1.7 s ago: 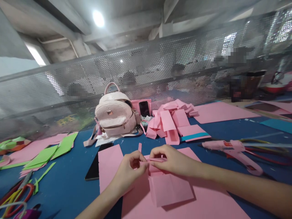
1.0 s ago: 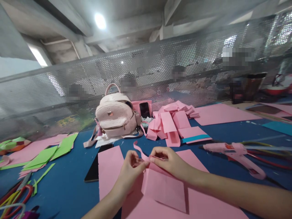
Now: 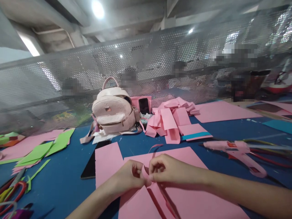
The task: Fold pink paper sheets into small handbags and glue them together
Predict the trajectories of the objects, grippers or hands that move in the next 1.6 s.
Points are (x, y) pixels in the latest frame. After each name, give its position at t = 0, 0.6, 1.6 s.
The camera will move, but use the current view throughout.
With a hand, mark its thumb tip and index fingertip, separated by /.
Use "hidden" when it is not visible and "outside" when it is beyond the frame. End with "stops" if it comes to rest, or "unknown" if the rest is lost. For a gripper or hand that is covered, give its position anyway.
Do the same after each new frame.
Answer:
folded pink paper handbag: (157, 196) (160, 201) (168, 206)
narrow pink paper strip: (147, 161) (148, 161) (163, 162)
left hand: (151, 183)/(143, 181) (159, 187)/(148, 178) (159, 174)/(157, 157)
right hand: (153, 179)/(155, 182) (158, 180)/(158, 182) (163, 185)/(166, 189)

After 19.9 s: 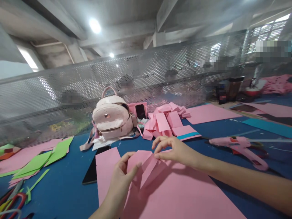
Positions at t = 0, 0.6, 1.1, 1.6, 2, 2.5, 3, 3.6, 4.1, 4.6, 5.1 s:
folded pink paper handbag: (144, 168) (145, 173) (146, 172) (155, 175) (139, 158) (140, 157) (146, 177) (150, 181) (148, 182) (147, 185) (146, 183)
narrow pink paper strip: (180, 151) (180, 151) (180, 151) (180, 151) (180, 151) (180, 151) (180, 151) (180, 151) (180, 151) (180, 151) (181, 178)
left hand: (142, 160)/(140, 155) (141, 159)/(140, 155) (143, 160)/(141, 154) (151, 170)/(151, 169) (139, 157)/(134, 161) (142, 158)/(140, 159) (133, 161)/(136, 149) (146, 162)/(147, 165) (139, 158)/(143, 159) (139, 159)/(142, 164) (140, 162)/(145, 162)
right hand: (153, 157)/(156, 158) (153, 156)/(156, 158) (153, 151)/(154, 153) (149, 153)/(147, 152) (153, 163)/(154, 156) (155, 152)/(153, 154) (154, 161)/(161, 165) (168, 166)/(163, 171) (173, 173)/(173, 177) (176, 162)/(171, 176) (170, 169)/(165, 181)

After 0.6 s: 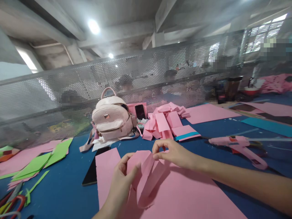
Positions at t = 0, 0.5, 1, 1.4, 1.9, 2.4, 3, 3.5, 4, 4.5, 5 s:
folded pink paper handbag: (145, 173) (146, 172) (155, 175) (139, 158) (141, 157) (146, 177) (150, 181) (149, 182) (147, 185) (146, 184) (150, 185)
narrow pink paper strip: (180, 151) (180, 151) (180, 151) (180, 151) (180, 151) (180, 151) (180, 151) (180, 151) (180, 151) (181, 178) (171, 182)
left hand: (141, 159)/(140, 155) (143, 161)/(141, 155) (151, 171)/(151, 169) (139, 157)/(134, 162) (142, 158)/(140, 160) (133, 161)/(136, 149) (146, 163)/(147, 165) (139, 159)/(143, 160) (139, 160)/(142, 164) (140, 162)/(146, 163) (144, 167)/(150, 169)
right hand: (153, 157)/(156, 158) (153, 151)/(154, 153) (149, 153)/(147, 153) (153, 164)/(154, 156) (155, 152)/(153, 154) (154, 162)/(161, 165) (168, 166)/(164, 171) (173, 173)/(174, 177) (176, 162)/(171, 176) (170, 169)/(166, 181) (179, 180)/(179, 181)

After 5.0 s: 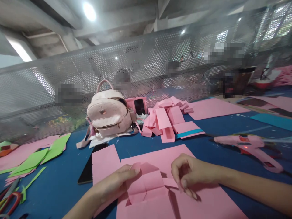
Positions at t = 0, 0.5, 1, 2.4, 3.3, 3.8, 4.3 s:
folded pink paper handbag: (147, 190) (150, 193) (151, 196) (157, 195) (159, 195) (158, 194) (158, 189)
narrow pink paper strip: (171, 182) (169, 182) (169, 184) (160, 168) (161, 170) (163, 170) (151, 164)
left hand: (142, 169)/(148, 170) (144, 171)/(151, 173) (145, 172)/(155, 173) (151, 172)/(163, 170) (155, 181)/(157, 171) (156, 193)/(165, 176) (140, 163)/(142, 161)
right hand: (181, 188)/(180, 186) (167, 184)/(173, 186) (166, 181)/(172, 186) (166, 177)/(167, 175) (168, 176)/(167, 177) (175, 178)/(170, 182) (177, 174)/(171, 176)

